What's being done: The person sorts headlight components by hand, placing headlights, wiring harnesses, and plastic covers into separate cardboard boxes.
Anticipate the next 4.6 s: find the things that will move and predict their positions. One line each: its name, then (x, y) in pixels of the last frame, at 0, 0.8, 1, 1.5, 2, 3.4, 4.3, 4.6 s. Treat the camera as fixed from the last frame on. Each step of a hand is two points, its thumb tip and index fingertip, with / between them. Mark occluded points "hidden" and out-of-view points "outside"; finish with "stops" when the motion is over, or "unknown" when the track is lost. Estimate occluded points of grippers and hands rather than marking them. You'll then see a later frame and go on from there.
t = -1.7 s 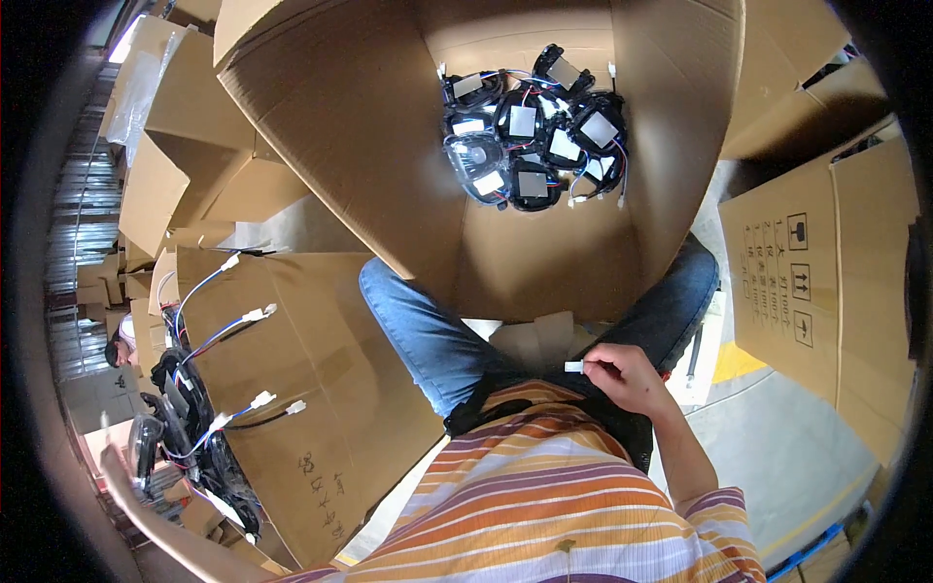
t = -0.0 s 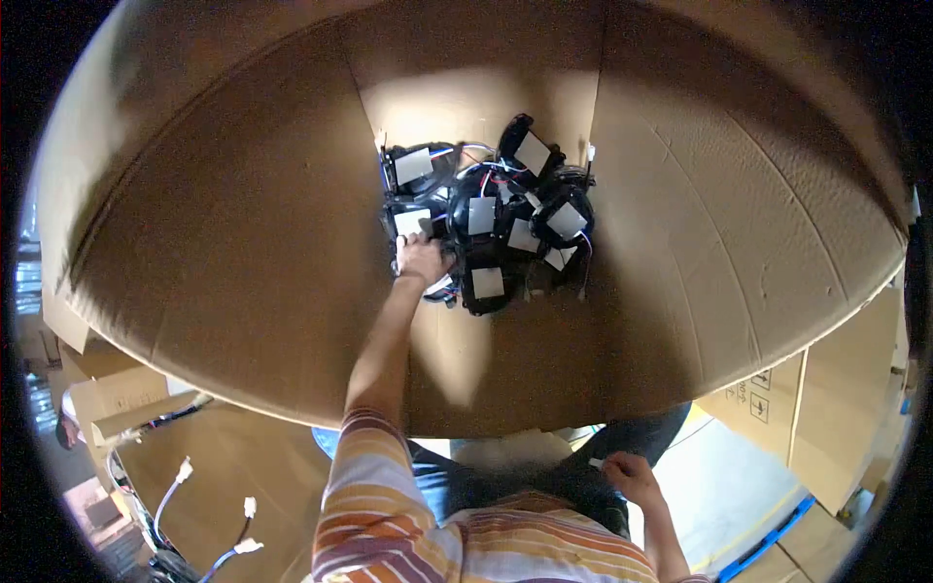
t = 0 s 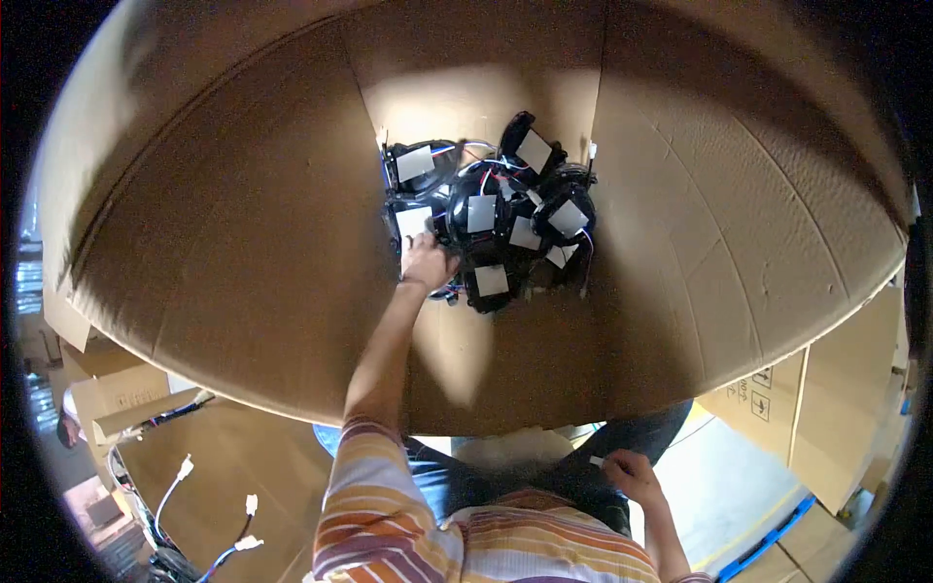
black headlight with clear cover and wires: (440, 271) (473, 306) (494, 341) (446, 478) (457, 497) (465, 485) stops
small white test plug on a wire: (596, 461) (594, 475) (604, 491) (560, 560) (462, 577) (467, 551) (482, 556) (483, 563)
left hand: (452, 265)/(436, 257) (470, 304)/(463, 301) (476, 350)/(479, 346) (438, 515)/(428, 483) (461, 562)/(454, 529) (459, 563)/(466, 550) (452, 565)/(452, 555) (439, 565)/(446, 554)
right hand: (607, 467)/(604, 471) (606, 483)/(603, 483) (616, 496)/(614, 494) (573, 560)/(574, 556) (476, 578)/(478, 573) (481, 547)/(477, 546) (497, 559)/(497, 556) (497, 561)/(498, 558)

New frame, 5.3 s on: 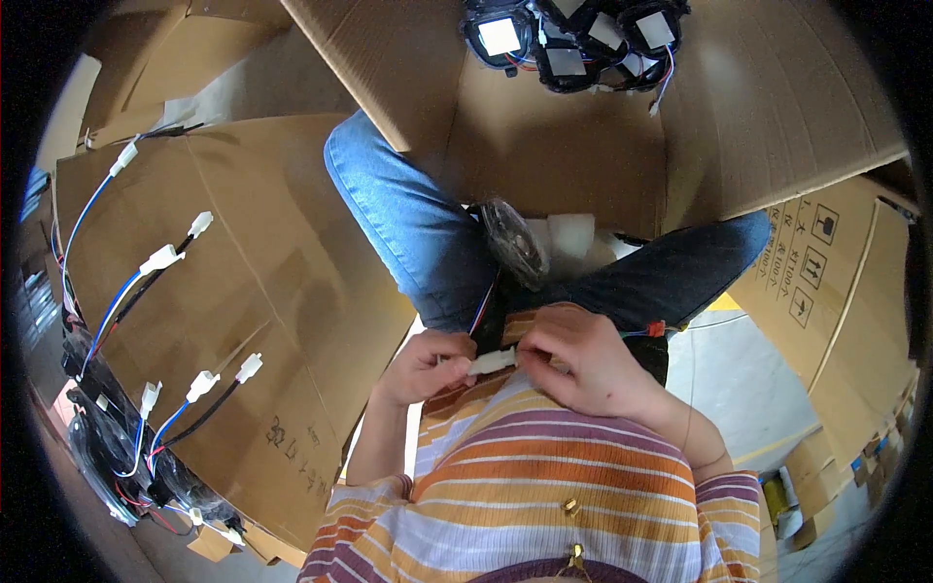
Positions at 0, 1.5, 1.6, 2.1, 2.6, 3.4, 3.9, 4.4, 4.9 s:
black headlight with clear cover and wires: (513, 242) (206, 497) (211, 487) hidden hidden hidden hidden hidden hidden
black headlight with clear cover and wires: outside outside outside outside outside outside outside outside (604, 128)
small white test plug on a wire: (506, 359) (594, 304) (592, 309) (612, 320) (666, 302) (660, 273) (657, 260) (653, 271) (670, 303)
left hand: (467, 360)/(468, 375) (128, 491)/(139, 482) (135, 496)/(143, 484) unknown
right hand: (528, 362)/(531, 354) (612, 302)/(616, 306) (608, 304)/(612, 309) (629, 328)/(625, 318) (678, 315)/(674, 310) (670, 282)/(664, 285) (670, 268)/(666, 269) (663, 277)/(657, 282) (683, 315)/(679, 311)

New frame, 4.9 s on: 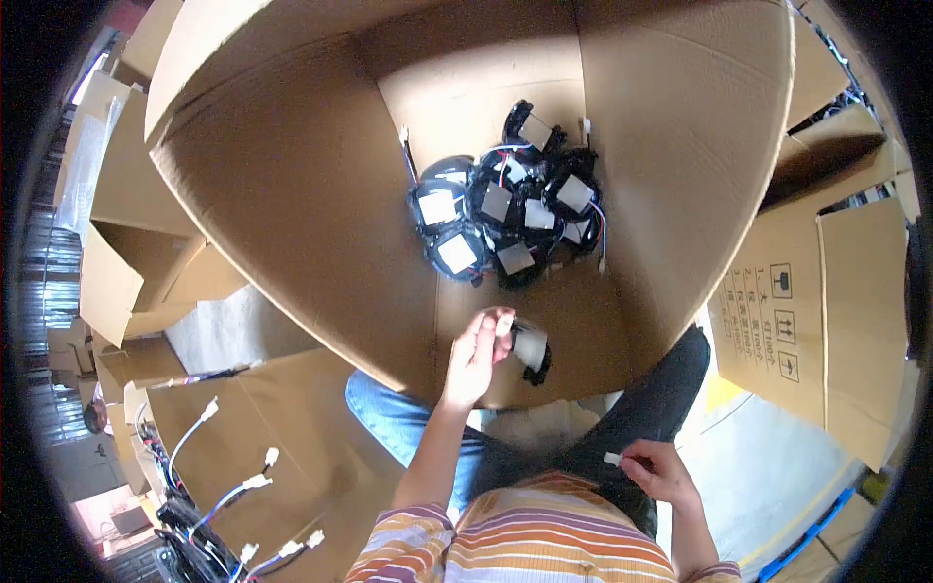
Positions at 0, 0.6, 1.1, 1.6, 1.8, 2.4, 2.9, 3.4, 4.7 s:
black headlight with clear cover and wires: (528, 350) (512, 445) (506, 447) (504, 452) (501, 459) (497, 463) (499, 462) (500, 459) (402, 563)
small white test plug on a wire: (612, 459) (550, 501) (533, 522) (526, 518) (511, 520) (500, 538) (506, 545) (510, 544) (609, 466)
left hand: (491, 323)/(512, 322) (504, 505)/(523, 495) (508, 514)/(517, 502) (502, 516)/(513, 506) (476, 529)/(497, 502) (456, 540)/(471, 549) (465, 545)/(475, 553) (468, 544)/(475, 553) outside
right hand: (624, 465)/(623, 461) (561, 500)/(563, 495) (548, 526)/(551, 523) (543, 523)/(546, 518) (532, 523)/(534, 517) (517, 537)/(517, 535) (521, 544)/(522, 540) (527, 544)/(528, 540) (622, 468)/(626, 469)

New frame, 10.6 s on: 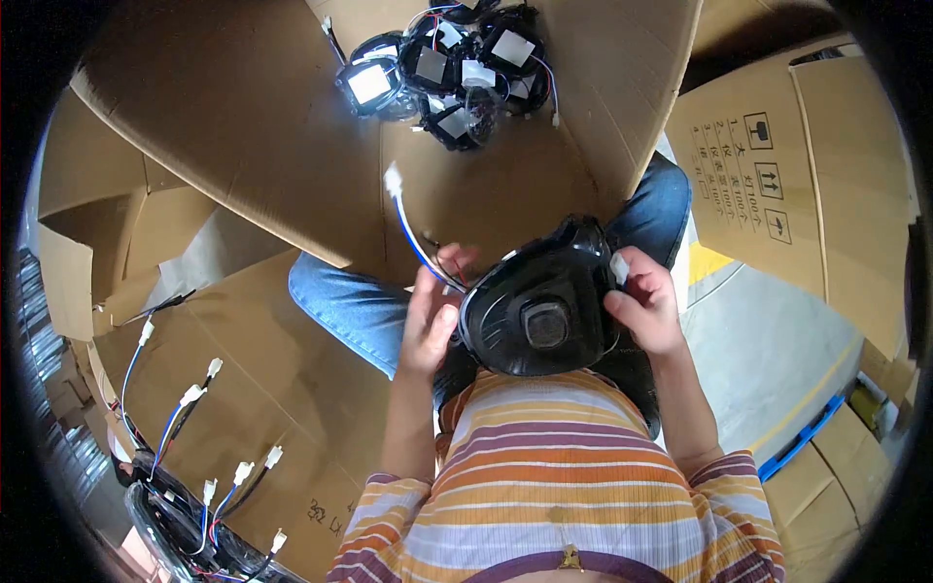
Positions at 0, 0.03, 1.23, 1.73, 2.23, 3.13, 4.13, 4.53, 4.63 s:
black headlight with white label and wires: (539, 303) (540, 303) (417, 249) (378, 253) (408, 244) (438, 208) (487, 258) (485, 266) (489, 266)
clear plastic headlight cover: (483, 114) (483, 114) (483, 114) (483, 114) (477, 111) (418, 175) (485, 272) (488, 275) (493, 276)
small white test plug on a wire: (620, 268) (619, 262) (508, 201) hidden hidden hidden hidden hidden hidden
left hand: (435, 298)/(451, 251) (441, 308)/(457, 253) (385, 286)/(381, 278) (359, 297)/(355, 290) (392, 282)/(384, 275) (425, 259)/(421, 243) (422, 317)/(440, 277) (484, 362)/(457, 303) (488, 369)/(462, 306)
right hand: (601, 297)/(603, 277) (600, 293)/(602, 273) (520, 214)/(502, 197) (459, 190)/(454, 179) (459, 136)/(493, 112) (472, 249)/(469, 184) (560, 220)/(548, 232) (569, 242)/(562, 212) (572, 248)/(571, 208)

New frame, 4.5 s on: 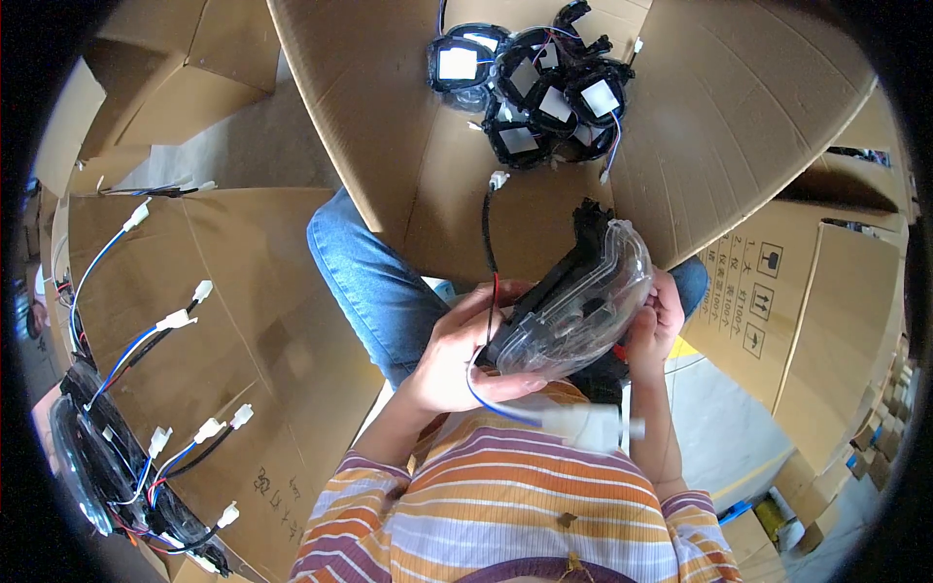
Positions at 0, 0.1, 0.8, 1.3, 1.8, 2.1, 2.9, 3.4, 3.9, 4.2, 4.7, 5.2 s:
black headlight with white label and wires: (560, 296) (564, 298) (568, 343) (547, 277) (510, 280) (523, 303) (506, 381) (520, 342) (519, 350) (519, 354) (540, 330) (560, 324)
clear plastic headlight cover: (580, 310) (585, 313) (621, 375) (613, 294) (566, 310) (591, 335) (567, 410) (575, 365) (552, 380) (548, 375) (572, 348) (593, 353)
left hand: (538, 383)/(534, 322) (541, 391)/(538, 327) (509, 406)/(495, 370) (484, 359)/(484, 305) (456, 365)/(457, 297) (363, 381)/(334, 286) (463, 422)/(503, 351) (517, 389)/(491, 322) (513, 391)/(517, 351) (515, 382)/(510, 361) (514, 344)/(507, 308) (535, 292)/(526, 296)
right hand: (638, 305)/(633, 276) (639, 311)/(640, 275) (649, 345)/(618, 307) (672, 302)/(643, 231) (562, 379)/(589, 284) (543, 377)/(566, 296) (566, 431)/(564, 397) (533, 392)/(568, 318) (522, 395)/(542, 360) (518, 393)/(536, 364) (538, 374)/(568, 338) (546, 362)/(570, 320)

